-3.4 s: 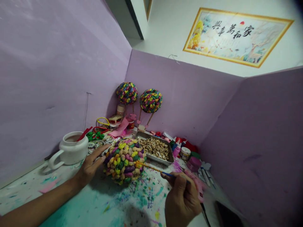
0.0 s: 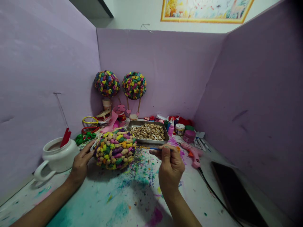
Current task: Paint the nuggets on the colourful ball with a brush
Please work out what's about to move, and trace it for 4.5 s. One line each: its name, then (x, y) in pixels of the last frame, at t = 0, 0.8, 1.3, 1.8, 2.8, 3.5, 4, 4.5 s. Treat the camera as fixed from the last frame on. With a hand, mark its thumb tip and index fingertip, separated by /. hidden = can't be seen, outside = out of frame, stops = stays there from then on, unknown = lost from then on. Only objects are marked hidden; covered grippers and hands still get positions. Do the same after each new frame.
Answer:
thin blue-handled paintbrush: (154, 149) (149, 153) (146, 157) (148, 156) (154, 147) stops
right hand: (165, 145)/(159, 150) (157, 155)/(151, 156) (156, 160)/(148, 162) (160, 159)/(152, 159) (170, 145)/(163, 149) (165, 147)/(158, 149) (164, 147)/(157, 150) (165, 145)/(161, 148)

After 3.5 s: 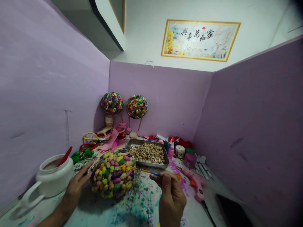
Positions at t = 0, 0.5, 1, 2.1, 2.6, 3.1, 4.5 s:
thin blue-handled paintbrush: (154, 173) (152, 175) (153, 173) (140, 164) (141, 168) (141, 169) (146, 168)
left hand: (91, 169)/(95, 161) (91, 170)/(95, 162) (91, 173)/(95, 162) (89, 170)/(95, 164) (88, 165)/(90, 165) (84, 166)/(86, 163) (91, 176)/(97, 170)
right hand: (166, 174)/(159, 176) (165, 174)/(158, 177) (166, 172)/(161, 174) (147, 181)/(145, 166) (148, 186)/(147, 167) (147, 190)/(144, 168) (142, 195)/(141, 174)

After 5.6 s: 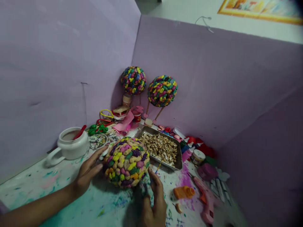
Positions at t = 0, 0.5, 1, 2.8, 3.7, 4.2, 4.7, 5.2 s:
thin blue-handled paintbrush: (157, 170) (182, 180) (239, 202) (197, 189) (202, 188) (200, 194) (168, 178) (160, 174)
right hand: (146, 197)/(151, 172) (147, 192)/(150, 171) outside/(269, 211) (204, 188)/(203, 195) (209, 183)/(207, 186) (247, 206)/(228, 195) (199, 182)/(188, 177) (185, 176)/(176, 174)

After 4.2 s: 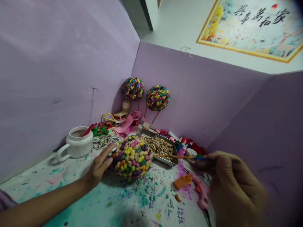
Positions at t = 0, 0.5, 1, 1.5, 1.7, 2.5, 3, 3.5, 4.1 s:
thin blue-handled paintbrush: (192, 158) (170, 153) (164, 152) (162, 152) (163, 155) (162, 152) (164, 157) (163, 153) (165, 153)
right hand: (216, 153)/(208, 155) (190, 149)/(183, 152) (181, 148)/(175, 152) (176, 147)/(170, 152) (176, 148)/(170, 153) (175, 150)/(168, 152) (175, 151)/(169, 157) (174, 149)/(168, 152) (172, 147)/(169, 151)

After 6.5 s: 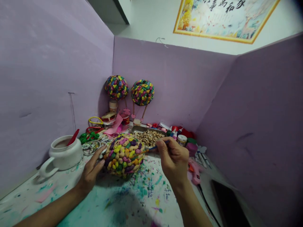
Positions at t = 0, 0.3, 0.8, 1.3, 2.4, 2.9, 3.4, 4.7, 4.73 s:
thin blue-handled paintbrush: (152, 148) (152, 145) (151, 145) (149, 146) (163, 140) (147, 147) (145, 151) (140, 152) (140, 153)
right hand: (159, 140)/(155, 147) (159, 137)/(156, 143) (155, 134)/(157, 143) (151, 135)/(155, 146) (178, 134)/(173, 137) (158, 143)/(154, 148) (156, 142)/(152, 149) (150, 148)/(145, 154) (151, 148)/(145, 154)

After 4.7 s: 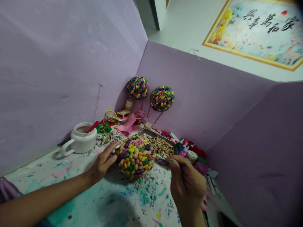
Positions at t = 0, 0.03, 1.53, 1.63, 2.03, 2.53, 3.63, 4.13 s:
thin blue-handled paintbrush: (161, 160) (162, 160) (254, 192) (238, 182) (216, 175) (198, 178) (199, 174) (204, 161)
right hand: (174, 159)/(167, 164) (174, 159)/(167, 164) (269, 183)/(261, 189) (253, 177)/(247, 182) (224, 165)/(218, 172) (199, 174)/(197, 179) (204, 168)/(203, 174) (225, 159)/(219, 161)

